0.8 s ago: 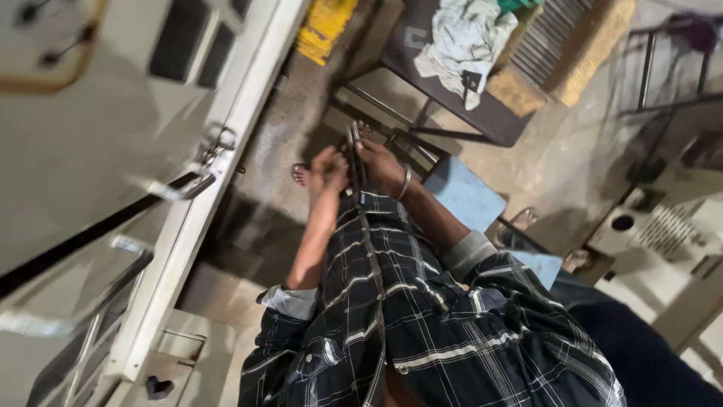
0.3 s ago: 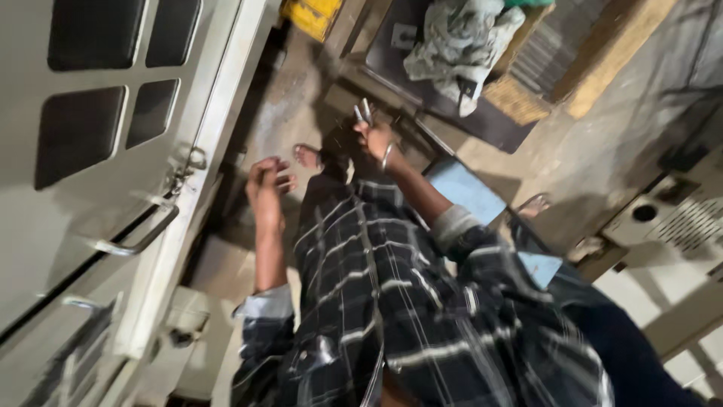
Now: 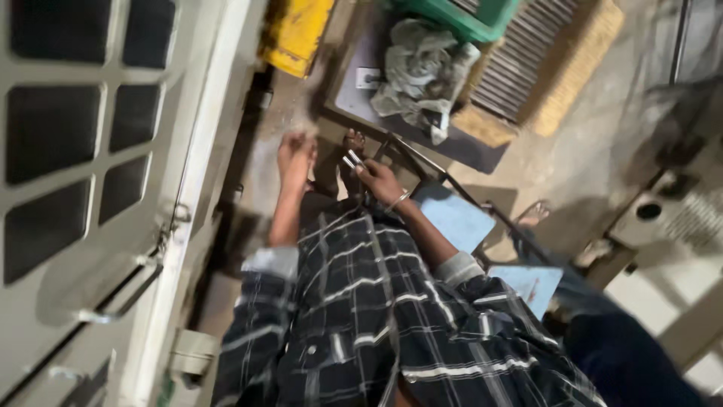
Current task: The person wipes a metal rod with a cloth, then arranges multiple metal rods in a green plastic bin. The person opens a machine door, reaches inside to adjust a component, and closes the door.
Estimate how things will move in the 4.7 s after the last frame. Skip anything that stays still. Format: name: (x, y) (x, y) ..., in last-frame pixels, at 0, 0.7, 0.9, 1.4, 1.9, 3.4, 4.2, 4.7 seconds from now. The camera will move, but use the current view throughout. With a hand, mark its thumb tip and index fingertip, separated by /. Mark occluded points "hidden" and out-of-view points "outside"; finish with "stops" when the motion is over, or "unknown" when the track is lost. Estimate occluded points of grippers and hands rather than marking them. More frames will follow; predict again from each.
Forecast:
pair of shiny metal rods: (356, 166) (414, 181) (394, 179) (383, 178) (379, 167) (373, 163) (367, 156) (370, 154)
small C-shaped metal gauge: (368, 78) (340, 74) (348, 123) (354, 150) (352, 149) (353, 150) (353, 134) (348, 131)
left hand: (311, 137)/(306, 136) (356, 58)/(349, 64) (359, 96)/(362, 108) (379, 144)/(383, 148) (370, 132)/(374, 132) (375, 139)/(383, 140) (391, 122)/(374, 124) (380, 128)/(379, 128)
right hand: (359, 169)/(357, 174) (414, 186)/(405, 186) (390, 181)/(382, 181) (372, 176)/(377, 176) (373, 174)/(386, 164) (364, 171)/(376, 159) (362, 160)/(366, 144) (359, 158)/(369, 141)

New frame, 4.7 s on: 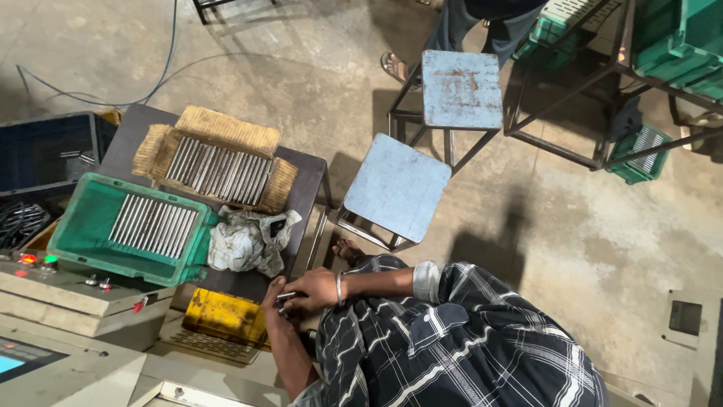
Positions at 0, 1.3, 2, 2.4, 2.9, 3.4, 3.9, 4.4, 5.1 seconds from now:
pair of shiny metal rods: (289, 297) (287, 287) (299, 279) (283, 271) (274, 262) (285, 252) (288, 219) (201, 224) (139, 220)
small C-shaped metal gauge: (284, 308) (283, 294) (262, 287) (279, 284) (276, 275) (280, 262) (275, 287) (244, 281) (242, 284)
left hand: (281, 280)/(283, 279) (279, 278)/(279, 277) (250, 276)/(252, 274) (268, 260)/(277, 258) (260, 258)/(268, 258) (267, 249)/(273, 255) (261, 283)/(266, 290) (249, 274)/(243, 279) (248, 269)/(240, 278)
right hand: (290, 309)/(281, 297) (293, 294)/(277, 280) (298, 289)/(294, 281) (288, 281)/(276, 270) (289, 269)/(265, 256) (292, 257)/(285, 252) (276, 219)/(276, 224) (196, 228)/(183, 227) (135, 230)/(138, 230)

